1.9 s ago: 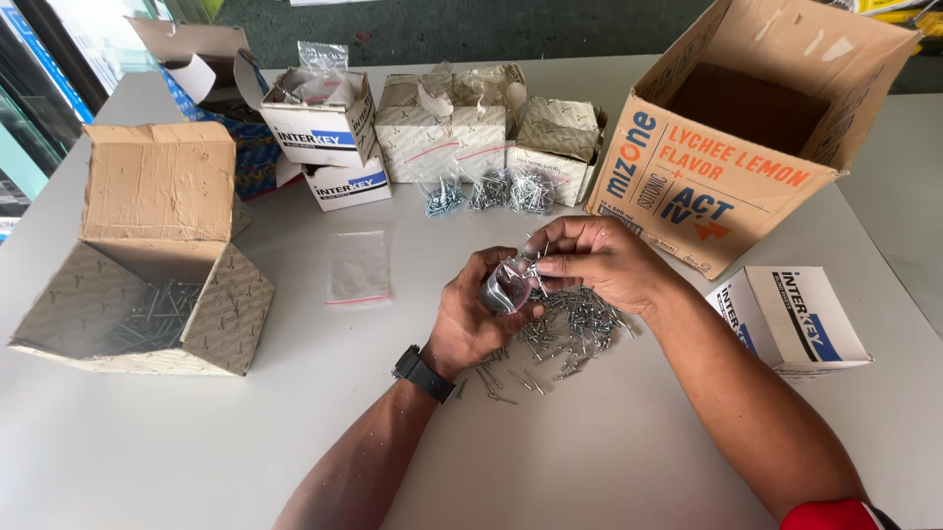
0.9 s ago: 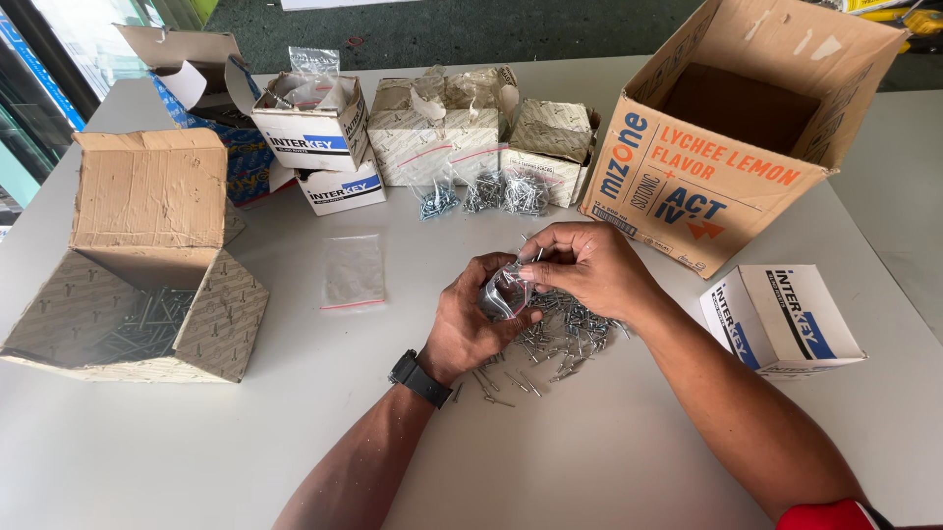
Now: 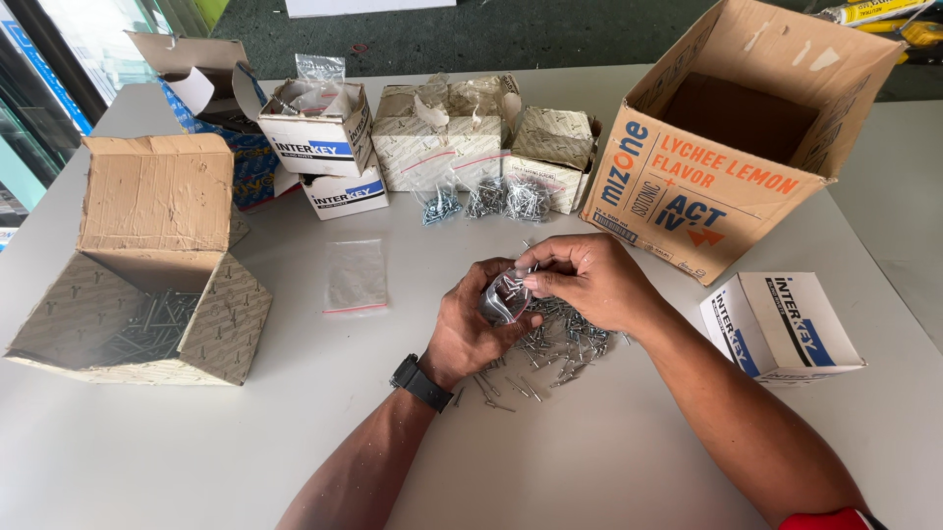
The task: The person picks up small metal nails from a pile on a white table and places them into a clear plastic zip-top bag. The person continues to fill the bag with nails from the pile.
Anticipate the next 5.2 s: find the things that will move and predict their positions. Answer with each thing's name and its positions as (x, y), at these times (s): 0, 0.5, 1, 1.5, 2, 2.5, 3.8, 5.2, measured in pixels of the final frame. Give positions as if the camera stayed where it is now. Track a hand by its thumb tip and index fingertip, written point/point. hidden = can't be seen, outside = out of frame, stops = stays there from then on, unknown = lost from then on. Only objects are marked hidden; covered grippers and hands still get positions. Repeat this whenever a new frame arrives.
clear zip-top plastic bag: (505, 297) (505, 299) (506, 299) (505, 299) (504, 298) (502, 302) (484, 284) (500, 294)
left hand: (539, 320)/(513, 270) (538, 319)/(514, 271) (539, 320)/(515, 268) (537, 321)/(513, 270) (538, 321)/(512, 272) (540, 318)/(513, 270) (525, 301)/(490, 256) (535, 310)/(505, 268)
right hand: (531, 282)/(522, 267) (529, 284)/(520, 274) (534, 280)/(518, 275) (528, 284)/(518, 272) (542, 280)/(518, 264) (532, 288)/(505, 261) (547, 302)/(545, 291) (523, 277)/(519, 258)

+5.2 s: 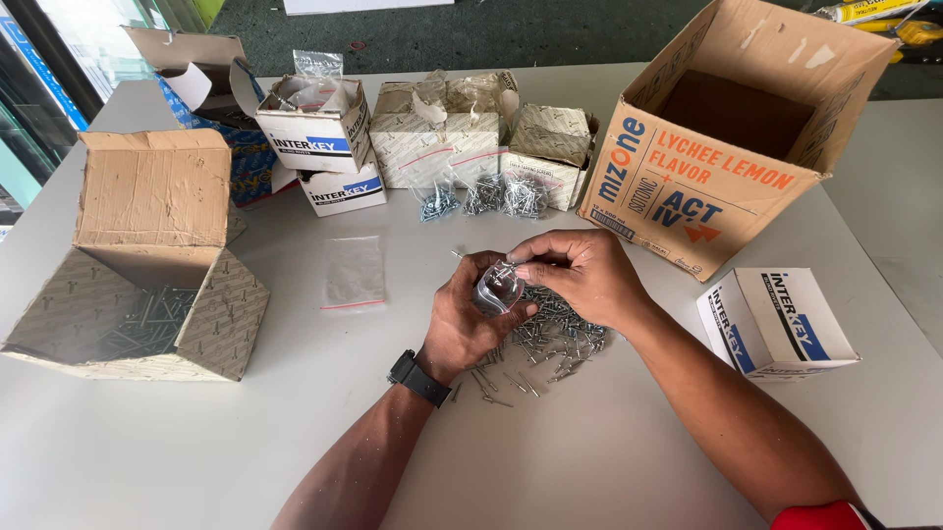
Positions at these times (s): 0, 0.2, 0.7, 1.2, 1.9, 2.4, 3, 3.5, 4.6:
clear zip-top plastic bag: (498, 290) (497, 289) (498, 289) (498, 289) (497, 290) (497, 291) (498, 291) (497, 293) (467, 274)
left hand: (533, 306)/(503, 264) (533, 307)/(503, 264) (533, 306)/(503, 261) (533, 309)/(503, 264) (533, 308)/(505, 263) (533, 309)/(505, 264) (534, 310)/(506, 265) (535, 311)/(505, 265) (509, 281)/(477, 250)
right hand: (521, 272)/(517, 254) (522, 269)/(516, 251) (522, 273)/(516, 261) (520, 275)/(513, 259) (517, 277)/(510, 261) (518, 276)/(512, 263) (512, 279)/(507, 266) (510, 281)/(505, 269) (525, 320)/(521, 308)

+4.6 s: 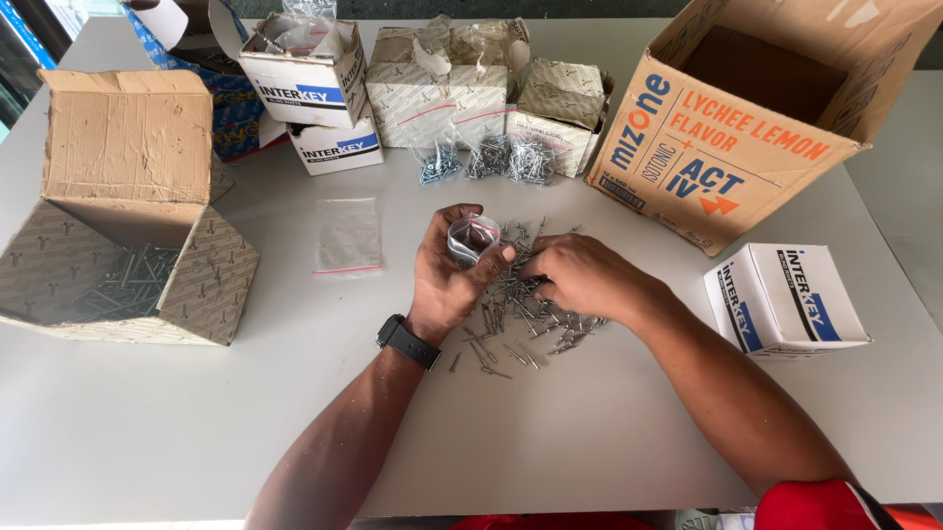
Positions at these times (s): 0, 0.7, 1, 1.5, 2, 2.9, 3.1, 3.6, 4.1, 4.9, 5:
clear zip-top plastic bag: (471, 241) (481, 246) (489, 250) (500, 260) (504, 260) (483, 250) (485, 250) (504, 259) (503, 265) (492, 253) (491, 253)
pinch of small metal nails: hidden (546, 274) (544, 247) (520, 239) (519, 242) hidden hidden hidden hidden hidden hidden
left hand: (516, 250)/(482, 215) (523, 259)/(492, 219) (530, 269)/(501, 222) (536, 280)/(510, 227) (536, 282)/(512, 232) (524, 265)/(495, 225) (526, 266)/(496, 225) (535, 281)/(510, 230) (538, 285)/(514, 233) (528, 272)/(500, 228) (526, 272)/(500, 228)
right hand: (530, 291)/(526, 278) (547, 275)/(544, 271) (552, 243)/(548, 232) (532, 238)/(529, 225) (528, 243)/(524, 228) (553, 266)/(552, 266) (561, 263)/(562, 257) (544, 244)/(543, 227) (517, 246)/(521, 228) (541, 280)/(542, 231) (547, 269)/(540, 243)

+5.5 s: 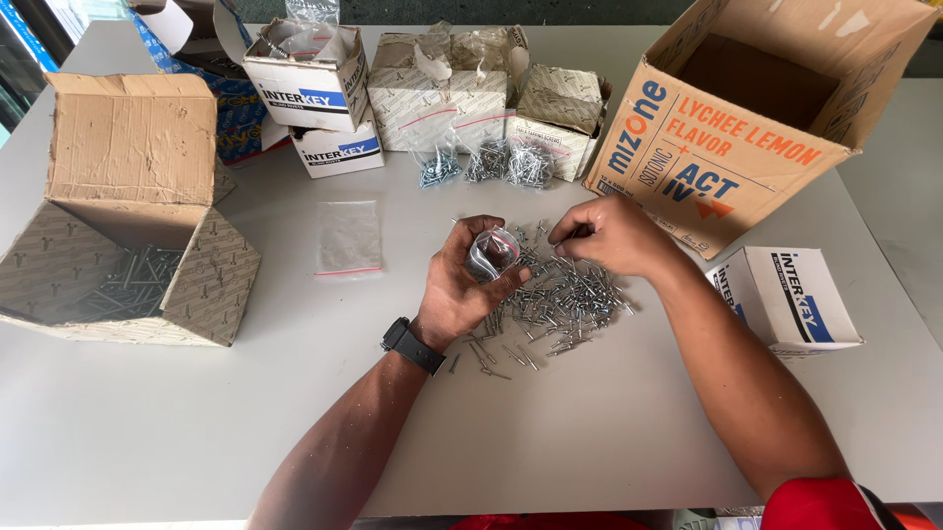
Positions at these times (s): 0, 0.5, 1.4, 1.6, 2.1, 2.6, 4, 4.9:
right hand: (559, 250)/(556, 240) (539, 240)/(537, 223) (528, 245)/(520, 219) (522, 243)/(519, 217) (552, 268)/(549, 256) (559, 254)/(559, 244) (517, 246)/(520, 218) (539, 262)/(535, 259)

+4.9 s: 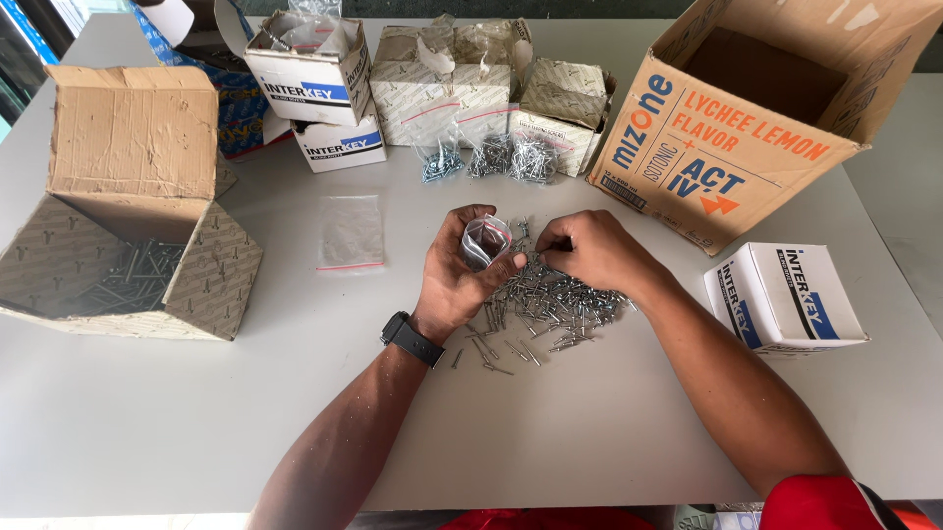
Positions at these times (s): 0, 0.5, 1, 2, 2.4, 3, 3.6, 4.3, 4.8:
clear zip-top plastic bag: (483, 243) (478, 237) (477, 237) (486, 241) (490, 244) (502, 255) (479, 240) (467, 240) (459, 233)
left hand: (527, 258)/(497, 215) (518, 246)/(489, 213) (517, 245)/(489, 213) (533, 255)/(502, 216) (535, 265)/(504, 219) (537, 275)/(505, 226) (521, 250)/(486, 216) (504, 239)/(475, 220) (497, 231)/(465, 210)
right hand: (543, 258)/(540, 255) (550, 258)/(546, 250) (571, 307)/(558, 260) (584, 252)/(563, 242) (574, 240)/(559, 224) (529, 238)/(507, 226) (573, 278)/(581, 250) (577, 254)/(568, 252) (583, 238)/(570, 227)

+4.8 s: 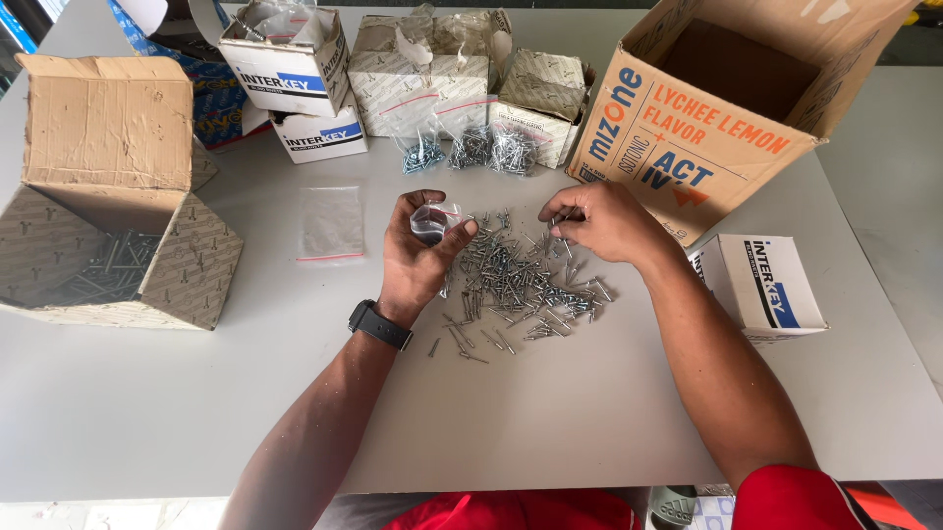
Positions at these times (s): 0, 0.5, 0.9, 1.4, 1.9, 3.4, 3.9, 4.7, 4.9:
clear zip-top plastic bag: (435, 225) (463, 237) (473, 246) (478, 240) (581, 195) stops
clear zip-top plastic bag: (332, 224) (332, 224) (332, 224) (332, 224) (351, 217) (483, 257) stops
left hand: (473, 223)/(443, 202) (507, 255)/(469, 201) (507, 263)/(477, 209) (407, 201)/(376, 163) (356, 223)/(330, 202) (521, 283)/(497, 201) (505, 268)/(491, 211) (490, 263)/(483, 210) (495, 266)/(483, 216)
right hand: (559, 230)/(547, 219) (537, 217)/(532, 198) (495, 231)/(487, 204) (511, 221)/(501, 219) (624, 164)/(621, 159) (490, 237)/(502, 231) (479, 251)/(493, 238) (495, 250)/(492, 245) (479, 262)/(481, 246)

